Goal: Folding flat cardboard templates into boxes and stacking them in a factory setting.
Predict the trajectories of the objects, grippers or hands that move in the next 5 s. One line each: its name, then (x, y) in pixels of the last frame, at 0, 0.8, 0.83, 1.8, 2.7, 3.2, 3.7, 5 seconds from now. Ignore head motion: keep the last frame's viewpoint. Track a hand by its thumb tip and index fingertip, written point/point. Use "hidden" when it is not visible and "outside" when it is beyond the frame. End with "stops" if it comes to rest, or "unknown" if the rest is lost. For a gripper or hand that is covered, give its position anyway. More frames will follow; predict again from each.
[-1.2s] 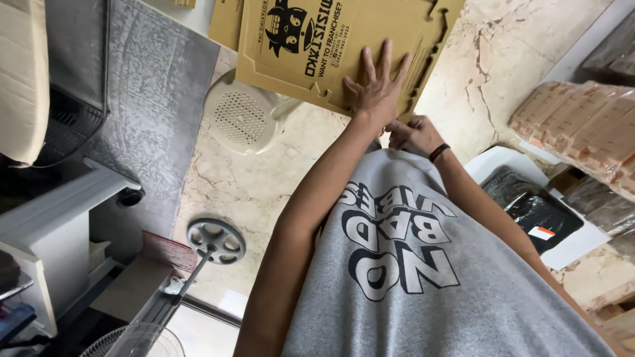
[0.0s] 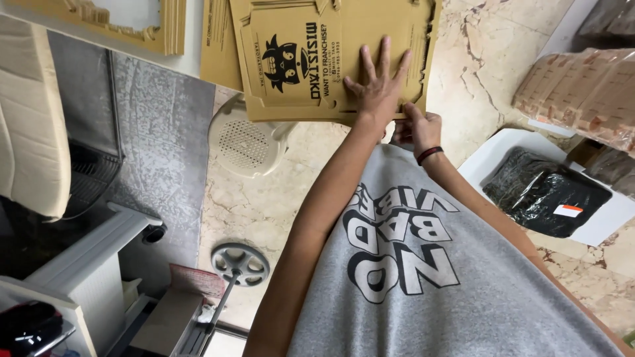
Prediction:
die-cut brown cardboard sheet frame: (337, 25) outside outside (338, 8) outside outside outside outside
left hand: (384, 90)/(411, 50) (380, 96)/(407, 45) (380, 96)/(407, 45) (390, 78)/(414, 47) (429, 83)/(416, 87) (430, 76)/(396, 70) (338, 100)/(307, 108) (329, 99)/(301, 81)
right hand: (405, 102)/(402, 121) (402, 98)/(406, 124) (402, 99)/(406, 123) (401, 104)/(409, 128) (418, 134)/(421, 134) outside outside outside

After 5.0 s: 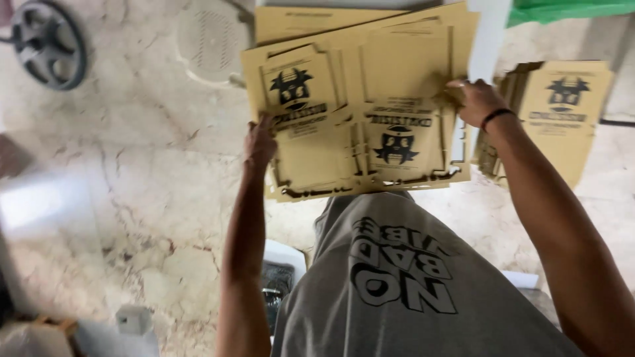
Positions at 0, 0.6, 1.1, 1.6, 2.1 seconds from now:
die-cut brown cardboard sheet frame: (357, 104) (362, 107) (369, 107) (383, 108) outside
left hand: (264, 143)/(272, 115) (266, 139)/(280, 116) (277, 134)/(285, 122) (254, 111)/(271, 94) outside
right hand: (460, 107)/(448, 83) (481, 102)/(461, 84) (474, 114)/(466, 97) (524, 96)/(505, 71) outside

